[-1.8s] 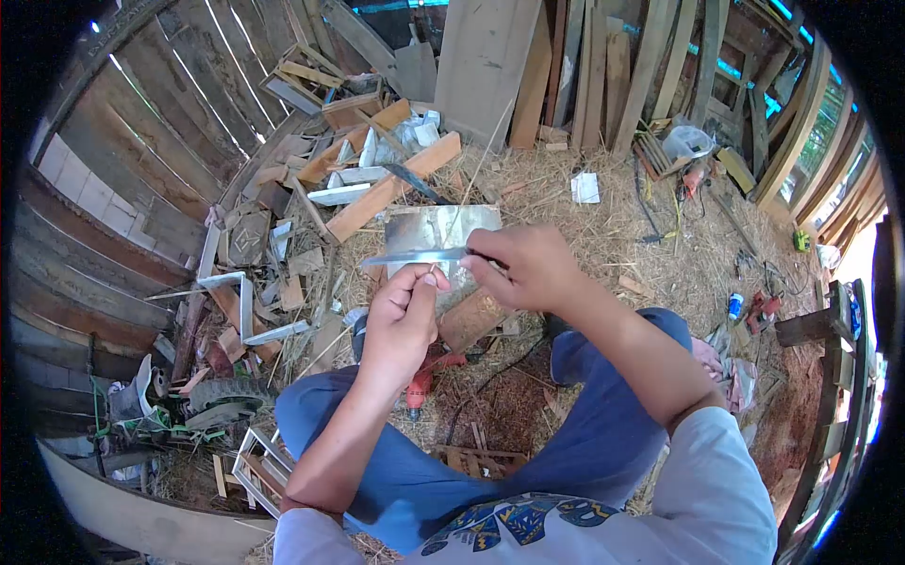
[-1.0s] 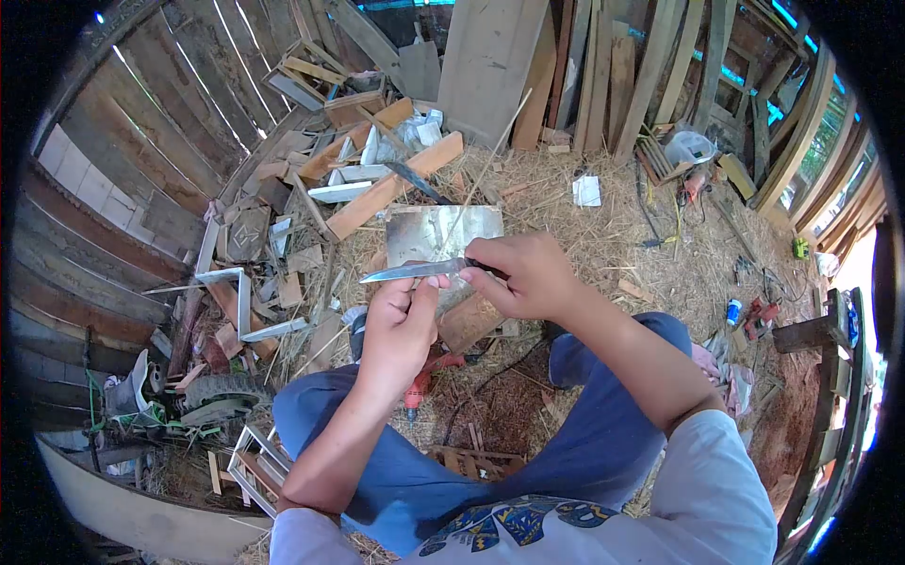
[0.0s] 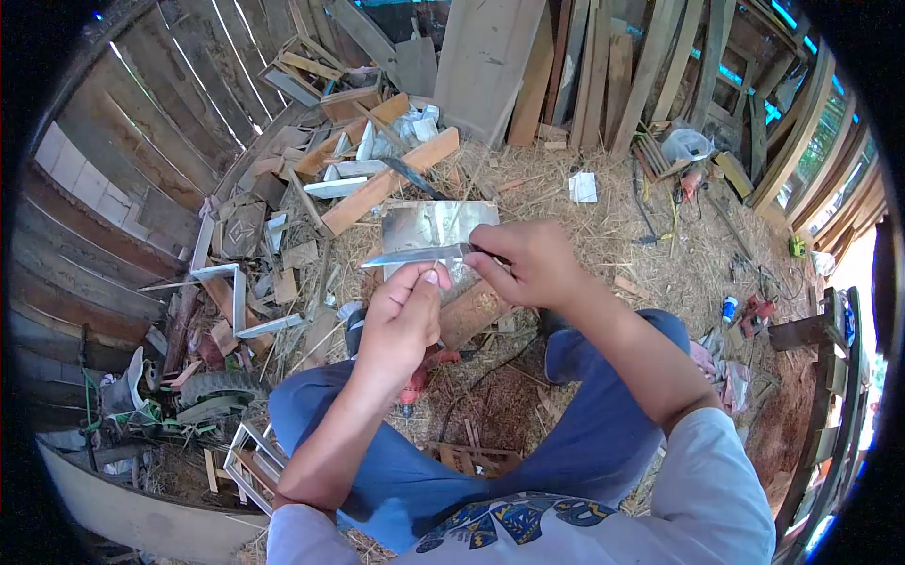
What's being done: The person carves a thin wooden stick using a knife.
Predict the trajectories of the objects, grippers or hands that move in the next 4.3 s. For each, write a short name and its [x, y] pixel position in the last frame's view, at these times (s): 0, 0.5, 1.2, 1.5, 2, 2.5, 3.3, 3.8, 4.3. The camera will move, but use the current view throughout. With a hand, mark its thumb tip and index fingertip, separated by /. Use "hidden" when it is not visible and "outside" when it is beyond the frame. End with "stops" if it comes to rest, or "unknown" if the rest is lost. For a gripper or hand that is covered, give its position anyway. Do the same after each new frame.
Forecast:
knife with dark handle: [440, 251] [453, 218] [441, 255] [463, 209] [453, 241] [479, 196] [554, 123] [565, 118] [529, 132]
thin wooden stick: [464, 201] [458, 198] [470, 199] [466, 200] [471, 199] [472, 206] [504, 247] [511, 245] [491, 276]
left hand: [434, 274]/[448, 285] [428, 273]/[440, 287] [433, 270]/[445, 285] [434, 275]/[445, 288] [436, 275]/[449, 287] [435, 283]/[446, 296] [469, 303]/[477, 314] [476, 305]/[482, 318] [472, 281]/[490, 294]
right hand: [470, 267]/[487, 258] [475, 248]/[489, 243] [475, 263]/[488, 255] [487, 233]/[500, 230] [478, 251]/[494, 248] [497, 218]/[509, 214] [536, 159]/[538, 164] [543, 151]/[538, 155] [512, 178]/[509, 182]

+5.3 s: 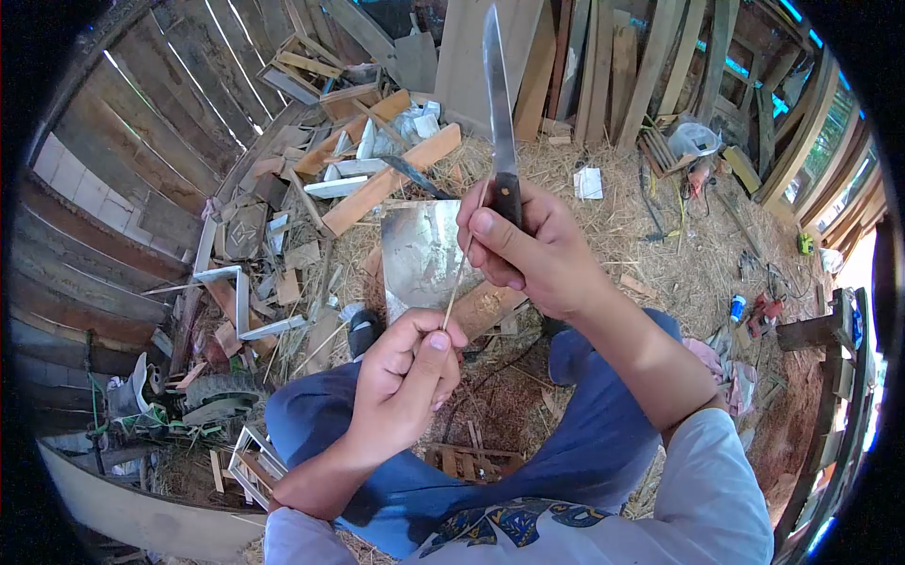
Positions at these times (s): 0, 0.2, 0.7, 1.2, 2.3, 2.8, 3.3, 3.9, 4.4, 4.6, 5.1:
knife with dark handle: [503, 138] [491, 139] [461, 143] [398, 290] [455, 189] [417, 246] [430, 231] [418, 259] [417, 251] [437, 215] [434, 224]
thin wooden stick: [457, 285] [447, 285] [424, 282] [399, 253] [395, 254] [401, 258] [399, 263] [400, 265] [396, 272] [406, 276] [396, 291]
left hand: [440, 330]/[460, 339] [430, 332]/[452, 343] [409, 336]/[435, 343] [390, 316]/[406, 318] [391, 302]/[402, 312] [392, 308]/[411, 310] [388, 309]/[407, 316] [393, 309]/[409, 315] [394, 301]/[415, 308] [399, 308]/[420, 318] [389, 305]/[404, 324]
right hand: [472, 212]/[464, 221] [463, 216]/[451, 220] [440, 221]/[426, 221] [439, 286]/[443, 272] [485, 200]/[491, 196] [452, 257]/[465, 251] [459, 251]/[467, 244] [461, 244]/[470, 242] [444, 265]/[454, 257] [460, 243]/[467, 236] [457, 246]/[469, 243]

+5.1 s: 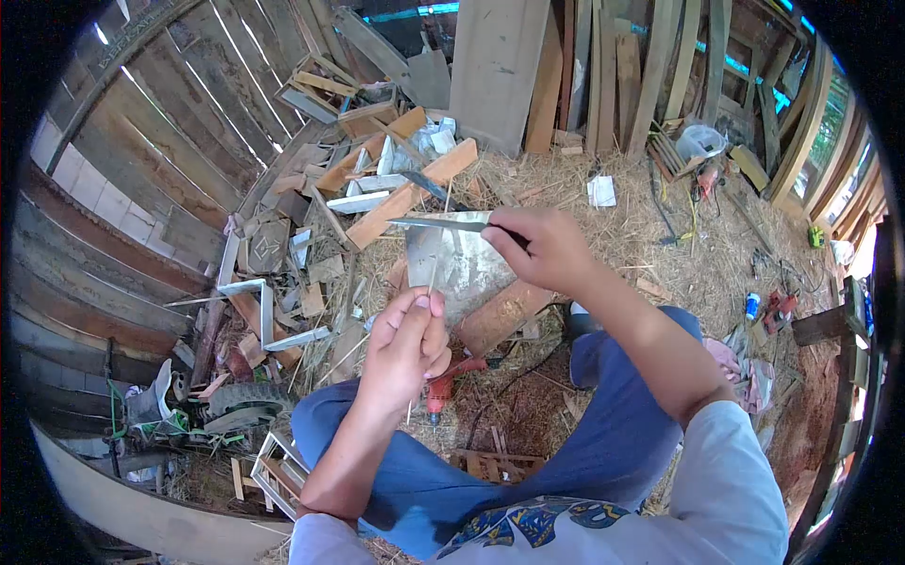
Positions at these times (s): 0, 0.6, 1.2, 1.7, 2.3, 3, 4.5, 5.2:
knife with dark handle: [462, 226] [465, 225] [491, 186] [462, 231] [446, 270] [493, 183] [486, 193] [473, 224]
thin wooden stick: [431, 284] [435, 281] [429, 285] [427, 287] [435, 286] [433, 285] [437, 284] [454, 281]
left hand: [425, 297]/[439, 314] [428, 299]/[438, 314] [426, 293]/[435, 305] [426, 300]/[433, 311] [431, 295]/[443, 308] [426, 296]/[437, 308] [429, 295]/[441, 305] [452, 283]/[457, 298]
right hand: [483, 245]/[494, 243] [486, 251]/[497, 249] [510, 198]/[516, 206] [482, 252]/[492, 249] [479, 273]/[487, 268] [511, 200]/[522, 205] [510, 204]/[522, 208] [500, 233]/[515, 233]

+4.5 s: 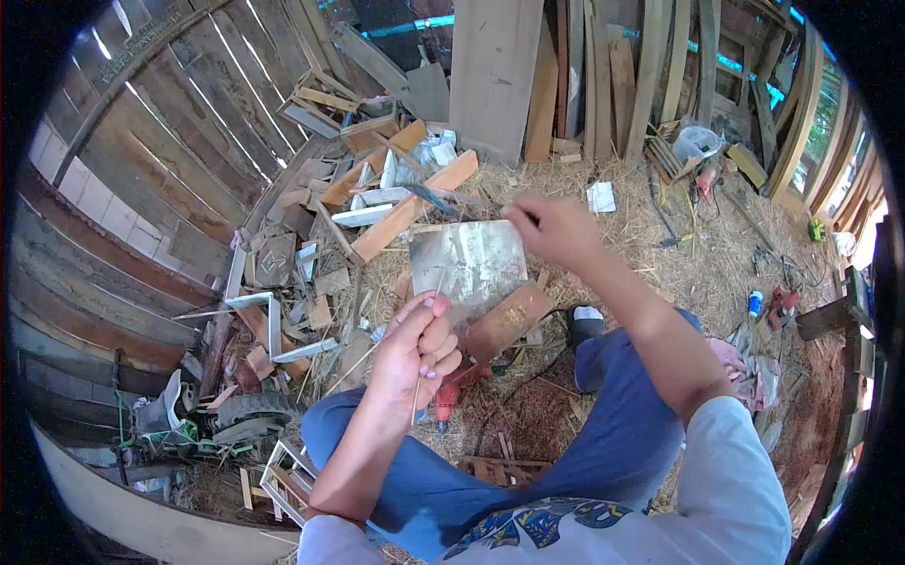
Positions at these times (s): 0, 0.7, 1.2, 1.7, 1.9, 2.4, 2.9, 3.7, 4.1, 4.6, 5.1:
knife with dark handle: [484, 203] [472, 233] [458, 258] [465, 244] [482, 219] [500, 196] [464, 250] [483, 224] [517, 186] [488, 227] [516, 217]
thin wooden stick: [438, 290] [455, 287] [447, 280] [452, 283] [453, 286] [450, 282] [444, 273] [450, 281] [416, 261] [420, 260] [409, 234]
left hand: [430, 300]/[442, 310] [452, 289]/[458, 303] [445, 280]/[450, 294] [449, 285]/[454, 298] [454, 289]/[457, 304] [448, 287]/[456, 302] [442, 279]/[454, 291] [444, 286]/[458, 305] [422, 270]/[434, 272] [391, 240]/[402, 238] [416, 231]/[409, 226]
right hand: [507, 213]/[518, 217] [497, 241]/[512, 240] [484, 266]/[498, 263] [495, 250]/[511, 250] [502, 230]/[516, 229] [518, 208]/[526, 213] [488, 260]/[506, 258] [501, 246]/[516, 245] [523, 199]/[523, 229] [471, 274]/[487, 275] [490, 272]/[511, 257]

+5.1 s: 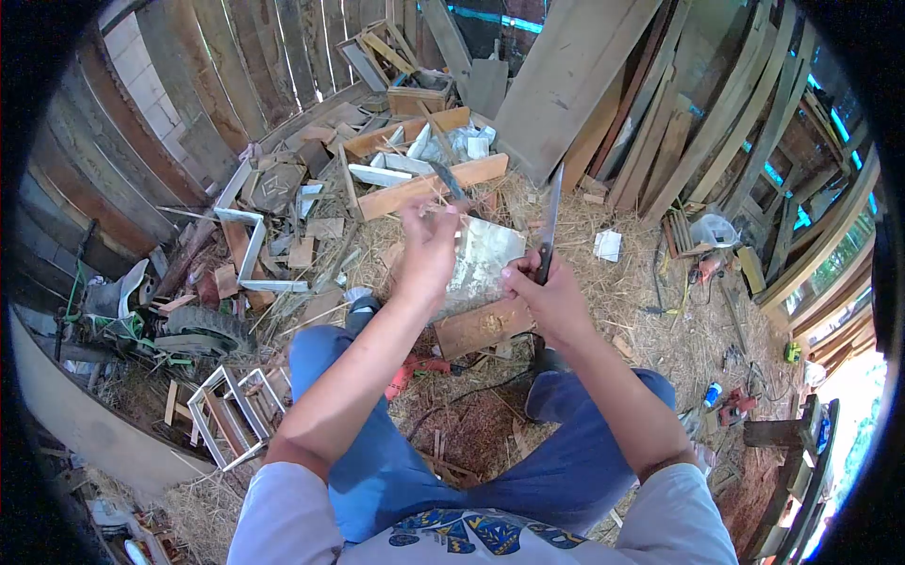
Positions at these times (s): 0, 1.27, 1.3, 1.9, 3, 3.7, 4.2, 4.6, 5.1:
knife with dark handle: [549, 232] [498, 232] [499, 230] [490, 244] [490, 268] [517, 242] [513, 239] [486, 261] [537, 215]
thin wooden stick: [441, 208] [483, 222] [482, 224] [482, 232] [495, 256] [497, 263] [484, 246] stops
left hand: [450, 207]/[443, 200] [465, 253]/[471, 263] [465, 254]/[471, 264] [469, 261]/[474, 272] [477, 275]/[479, 286] [479, 282]/[480, 293] [471, 270]/[476, 279] [466, 266]/[471, 277] [471, 271]/[476, 284]
right hand: [505, 273]/[529, 266] [519, 258]/[529, 260] [519, 256]/[529, 257] [510, 263]/[521, 264] [515, 280]/[525, 278] [531, 265]/[545, 268] [540, 255]/[547, 259] [509, 279]/[520, 279] [551, 236]/[558, 240]

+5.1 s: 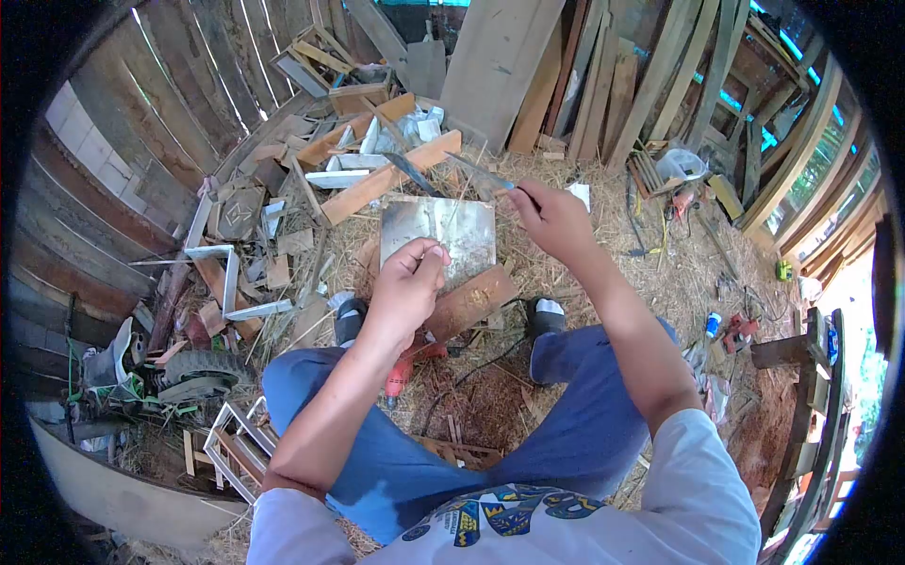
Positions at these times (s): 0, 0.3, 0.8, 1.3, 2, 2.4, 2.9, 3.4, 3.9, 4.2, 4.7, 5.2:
knife with dark handle: [495, 179] [490, 186] [477, 205] [480, 199] [483, 207] [487, 189] [519, 167] [514, 166] [493, 182] [455, 235] [461, 236] [468, 245]
thin wooden stick: [448, 223] [444, 211] [447, 210] [460, 219] [452, 218] [451, 219] [457, 228] [472, 259] [463, 249] [450, 241] [450, 240] [369, 220]
left hand: [440, 248]/[448, 260] [433, 243]/[442, 254] [436, 241]/[447, 249] [449, 252]/[459, 266] [437, 257]/[443, 262] [434, 253]/[437, 264] [437, 264]/[442, 273] [467, 273]/[472, 281] [456, 260]/[466, 269] [445, 252]/[455, 260] [441, 253]/[449, 264] [365, 217]/[368, 217]
right hand: [513, 197]/[522, 201] [508, 204]/[523, 205] [495, 224]/[509, 220] [495, 222]/[507, 225] [497, 223]/[510, 225] [507, 203]/[515, 206] [524, 190]/[515, 212] [506, 199]/[504, 217] [499, 212]/[506, 221] [481, 243]/[494, 243] [485, 247]/[504, 246] [482, 257]/[485, 256]

